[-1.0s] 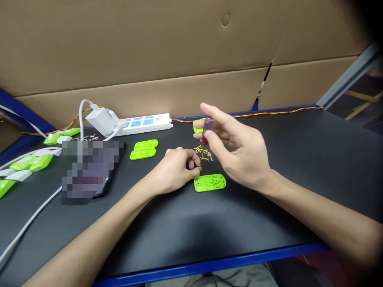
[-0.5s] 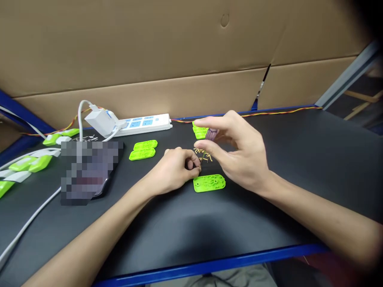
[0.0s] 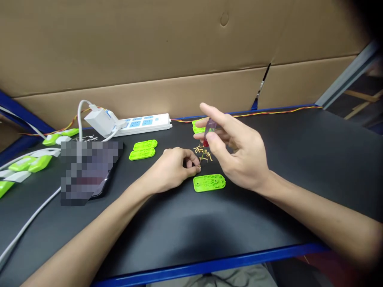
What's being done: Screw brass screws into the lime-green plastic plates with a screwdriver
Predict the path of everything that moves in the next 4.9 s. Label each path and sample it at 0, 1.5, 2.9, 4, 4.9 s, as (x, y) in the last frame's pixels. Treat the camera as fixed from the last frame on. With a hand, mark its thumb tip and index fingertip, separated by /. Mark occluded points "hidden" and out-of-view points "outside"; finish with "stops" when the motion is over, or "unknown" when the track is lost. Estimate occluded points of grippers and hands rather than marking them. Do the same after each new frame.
left hand: (199, 168)/(197, 171) (187, 156)/(199, 158) (194, 153)/(194, 157) (192, 160)/(190, 163) (191, 165)/(189, 168)
right hand: (208, 139)/(200, 110) (206, 143)/(198, 121) (206, 143)/(200, 122) stops

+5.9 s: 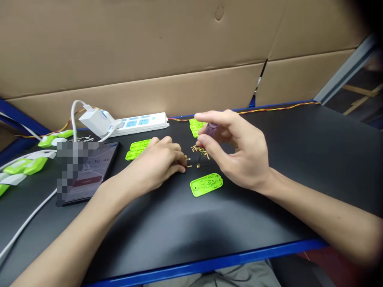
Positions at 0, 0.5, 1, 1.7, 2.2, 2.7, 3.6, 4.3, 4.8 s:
purple and red screwdriver: (206, 138) (207, 138) (206, 139) (205, 138) (205, 138) (205, 139) (205, 139) (204, 137) (196, 136)
left hand: (185, 166)/(184, 170) (186, 164)/(180, 168) (189, 163)/(187, 166) (187, 165)/(184, 168) (192, 165)/(189, 167) (194, 166)/(192, 168) (197, 168)/(197, 166) stops
right hand: (204, 141)/(195, 120) (204, 141)/(196, 120) (203, 143)/(195, 120) (204, 142)/(194, 119) (204, 143)/(194, 119) (204, 142)/(195, 119) (204, 142)/(193, 118) (201, 142)/(196, 116) (199, 141)/(184, 113)

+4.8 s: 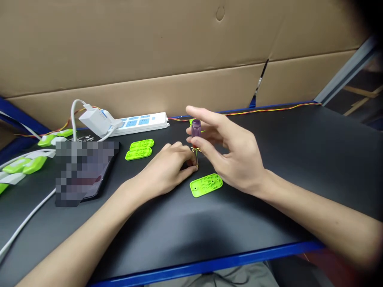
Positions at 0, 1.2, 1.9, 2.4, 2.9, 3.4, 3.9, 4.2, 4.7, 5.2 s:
purple and red screwdriver: (196, 136) (195, 139) (198, 139) (193, 139) (198, 141) (200, 140) (198, 142) (205, 139) (221, 131) (221, 131)
right hand: (199, 142)/(184, 113) (194, 141)/(179, 117) (199, 137)/(184, 109) (196, 141)/(179, 117) (193, 143)/(181, 124) (195, 141)/(183, 126) (195, 141)/(179, 128) (203, 140)/(194, 118) (220, 126)/(217, 102) (217, 130)/(209, 111)

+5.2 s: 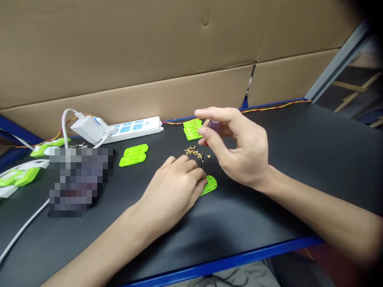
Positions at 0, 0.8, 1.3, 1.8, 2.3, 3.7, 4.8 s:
purple and red screwdriver: (209, 136) (212, 137) (211, 141) (212, 146) (207, 149) (204, 154) (197, 152)
left hand: (206, 179)/(200, 186) (198, 177)/(194, 181) (201, 179)/(196, 187) (195, 189)/(193, 178) unknown
right hand: (207, 134)/(196, 116) (207, 135)/(197, 118) (206, 136)/(194, 121) (207, 140)/(196, 123) (202, 146)/(189, 129) (204, 147)/(193, 137) (193, 151)/(182, 133)

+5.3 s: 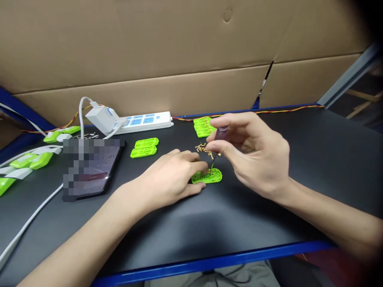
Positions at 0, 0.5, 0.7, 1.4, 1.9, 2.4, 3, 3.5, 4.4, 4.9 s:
purple and red screwdriver: (218, 145) (218, 145) (218, 146) (218, 144) (229, 133) (224, 132) (220, 139) (225, 134) (231, 128) (229, 131)
left hand: (203, 183)/(202, 177) (203, 184)/(204, 175) (204, 183)/(204, 175) (204, 182)/(203, 174) (206, 188)/(201, 177) (203, 168)/(200, 164) (199, 164)/(198, 159) (198, 163)/(199, 162) (193, 163)/(197, 161) (193, 162)/(196, 164)
right hand: (211, 146)/(211, 125) (216, 143)/(215, 121) (211, 145)/(215, 127) (211, 142)/(215, 126) (225, 129)/(233, 111) (221, 128)/(228, 115) (217, 137)/(226, 123) (224, 128)/(234, 115) (230, 119)/(238, 107) (228, 123)/(235, 110)

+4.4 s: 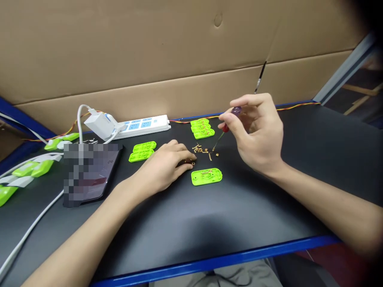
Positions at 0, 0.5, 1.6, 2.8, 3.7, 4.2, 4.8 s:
purple and red screwdriver: (227, 127) (225, 130) (216, 138) (202, 135) (204, 137) (204, 135) (207, 135)
left hand: (193, 164)/(196, 162) (193, 163)/(195, 165) (198, 163)/(197, 164) (198, 164)/(199, 164) (199, 162)/(199, 164) (201, 163)/(201, 164) (197, 161)/(195, 160)
right hand: (225, 118)/(232, 106) (223, 122)/(229, 109) (214, 136)/(221, 121) (203, 139)/(193, 114) (199, 138)/(187, 121) (206, 132)/(188, 106) (208, 133)/(197, 105)

